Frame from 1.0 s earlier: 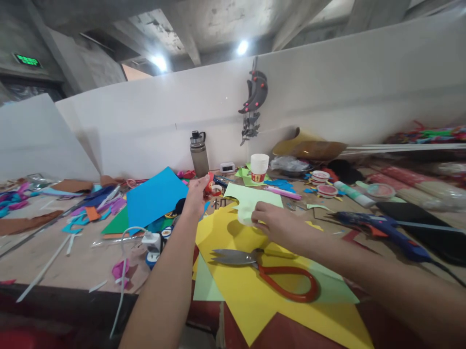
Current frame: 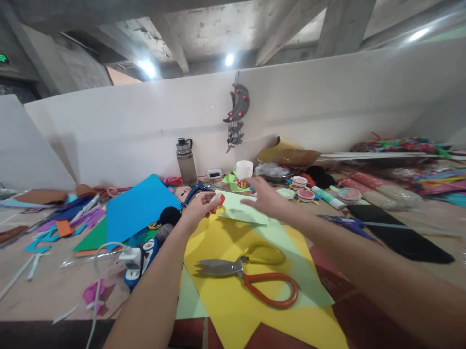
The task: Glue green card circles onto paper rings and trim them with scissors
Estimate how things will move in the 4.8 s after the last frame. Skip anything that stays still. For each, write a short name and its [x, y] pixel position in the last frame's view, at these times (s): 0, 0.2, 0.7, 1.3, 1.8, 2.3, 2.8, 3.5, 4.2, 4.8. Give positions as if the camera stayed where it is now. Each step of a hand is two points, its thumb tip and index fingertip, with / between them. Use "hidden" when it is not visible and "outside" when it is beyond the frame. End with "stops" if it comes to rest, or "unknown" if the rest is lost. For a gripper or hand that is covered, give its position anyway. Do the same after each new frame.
scissors with red and yellow handles: [242, 269] [242, 269] [242, 269] [242, 269] [242, 269] [242, 269] [242, 269] [242, 269] [242, 270] [249, 200]
red and white paper ring: [218, 203] [223, 208] [236, 207] [241, 198] [223, 222] [223, 223] [221, 223] [219, 225] stops
light green card with round cutouts: [242, 209] [242, 209] [242, 209] [244, 212] [250, 217] stops
left hand: [222, 198]/[219, 196] [230, 207]/[224, 200] [215, 196]/[213, 204] [218, 194]/[215, 195] [208, 207]/[204, 216] [214, 214]/[214, 218] [209, 220]/[212, 221] [224, 227]/[221, 209] [221, 235]/[221, 215] [221, 235]/[221, 218]
right hand: [243, 200]/[243, 183] [221, 222]/[221, 190] [235, 212]/[235, 202] [241, 202]/[244, 202] [228, 229]/[226, 219] [226, 231]/[222, 214] [220, 231]/[218, 218] [229, 215]/[227, 210] [277, 284]/[246, 266] [251, 203]/[251, 195]

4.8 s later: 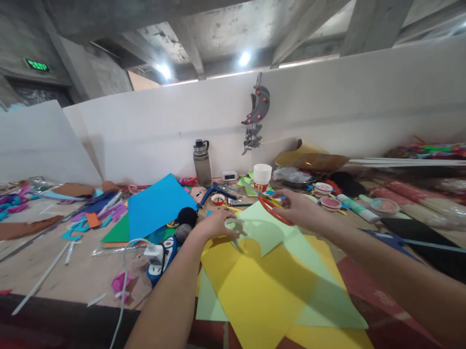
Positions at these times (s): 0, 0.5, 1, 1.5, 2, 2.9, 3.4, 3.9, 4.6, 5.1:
scissors with red and yellow handles: [269, 204] [243, 191] [242, 193] stops
red and white paper ring: [234, 227] [232, 227] [236, 225] [238, 226] [239, 234] [242, 229] [248, 250] [232, 257] stops
light green card with round cutouts: [264, 226] [264, 226] [264, 226] [264, 226] [264, 226] [264, 228] [268, 249] [267, 241] [254, 243] [254, 246]
left hand: [239, 237]/[238, 220] [237, 239]/[238, 219] [235, 237]/[237, 219] [226, 224]/[229, 223] [226, 226]/[224, 233] [244, 239]/[241, 225] [241, 266]/[253, 246] [243, 232]/[235, 234] [236, 229]/[229, 223] [238, 234]/[233, 219]
right hand: [272, 208]/[272, 199] [241, 191]/[242, 187] unknown

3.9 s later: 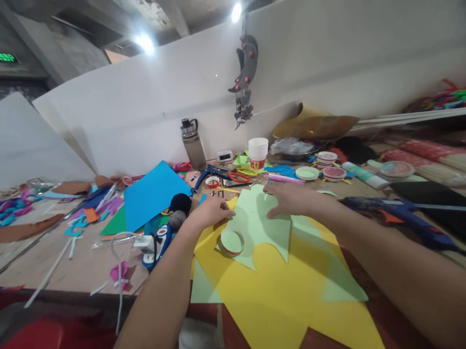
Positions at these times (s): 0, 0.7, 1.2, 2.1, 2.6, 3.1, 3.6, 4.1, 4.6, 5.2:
red and white paper ring: [232, 242] [232, 242] [232, 242] [232, 242] [232, 242] [223, 235] [224, 235] [224, 234] [226, 236] [223, 232]
light green card with round cutouts: [259, 221] [247, 225] [246, 229] [246, 228] [243, 223] stops
red and clear pen: hidden [250, 194] [247, 196] [241, 193] [242, 189] [275, 199] [272, 202] stops
left hand: [236, 215]/[228, 217] [230, 211]/[222, 206] [232, 216]/[226, 201] [231, 213]/[226, 204] [227, 196]/[219, 191] [222, 251]/[229, 227] [227, 250]/[230, 223] [227, 250]/[228, 224] [225, 251]/[230, 223] [221, 252]/[230, 222]
right hand: [268, 215]/[261, 192] [255, 185]/[252, 186] [260, 192]/[258, 195] [254, 197]/[254, 196] [260, 185]/[255, 177] [269, 185]/[271, 188] [264, 185]/[264, 187] [241, 176]/[242, 174] [247, 172]/[245, 173] [279, 165]/[274, 166]

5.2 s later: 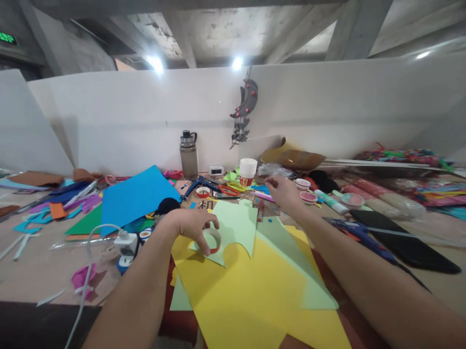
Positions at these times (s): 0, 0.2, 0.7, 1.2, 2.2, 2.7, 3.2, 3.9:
red and white paper ring: [210, 240] [208, 241] [214, 235] [214, 238] [212, 239] [214, 238] [218, 232] [216, 228]
blue hot glue gun: [358, 235] [358, 235] [358, 235] [355, 228] [299, 164] [258, 181] [253, 203] [249, 213]
left hand: [208, 257]/[218, 230] [207, 259]/[217, 230] [208, 255]/[216, 228] [208, 254]/[216, 228] [209, 257]/[217, 228] [210, 257]/[217, 230] [212, 249]/[216, 228] [212, 245]/[212, 227]
right hand: [267, 182]/[262, 184] [253, 187]/[250, 189] [260, 198]/[257, 200] [359, 241]/[371, 245] [287, 182]/[292, 170] [249, 192]/[253, 180] [252, 213]/[257, 211] [251, 222]/[254, 223]

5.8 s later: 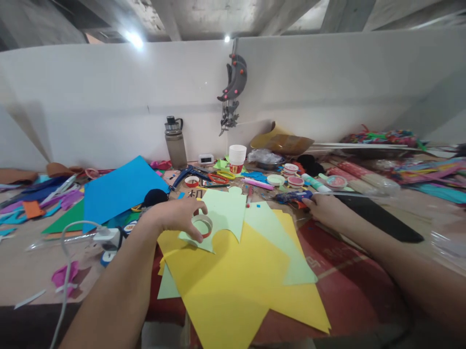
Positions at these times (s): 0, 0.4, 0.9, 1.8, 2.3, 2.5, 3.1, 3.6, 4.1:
red and white paper ring: [201, 227] [202, 229] [202, 229] [204, 225] [204, 222] [213, 226] [217, 228] stops
blue hot glue gun: [300, 197] [306, 204] stops
red and clear pen: [249, 198] [249, 198] [243, 198] [224, 212] [220, 250] [227, 245] [244, 194] [247, 198] [247, 203]
left hand: [204, 242]/[206, 215] [202, 245]/[206, 217] [204, 243]/[210, 216] [209, 232]/[208, 216] [209, 233]/[212, 214] [216, 237]/[220, 216] [224, 240]/[222, 220] stops
right hand: [304, 198]/[309, 207] [267, 193]/[254, 192] [254, 194]/[249, 198] [233, 216]/[226, 219] [224, 254]/[219, 254] [235, 250]/[229, 250] [239, 192]/[233, 203] [234, 204]/[236, 215] [233, 210]/[238, 224]

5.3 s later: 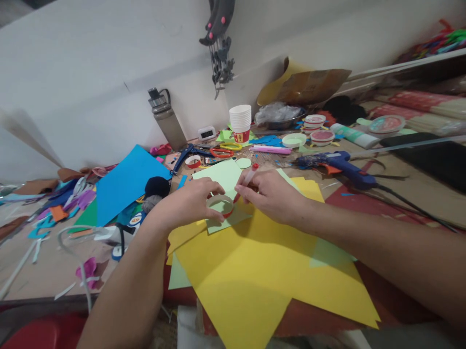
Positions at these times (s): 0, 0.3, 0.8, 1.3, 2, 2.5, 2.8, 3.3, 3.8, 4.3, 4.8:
red and clear pen: [245, 181] [245, 181] [245, 184] [246, 184] [245, 188] [246, 198] [245, 211] [247, 223] [256, 186] [247, 187] [239, 185]
right hand: [236, 186]/[243, 201] [236, 187]/[244, 202] [237, 191]/[244, 204] [237, 191]/[242, 204] [236, 196]/[244, 211] [233, 207]/[247, 225] [232, 217]/[231, 227] [230, 228]/[227, 231] [243, 187]/[250, 206] [236, 189]/[242, 206] [229, 189]/[237, 205]

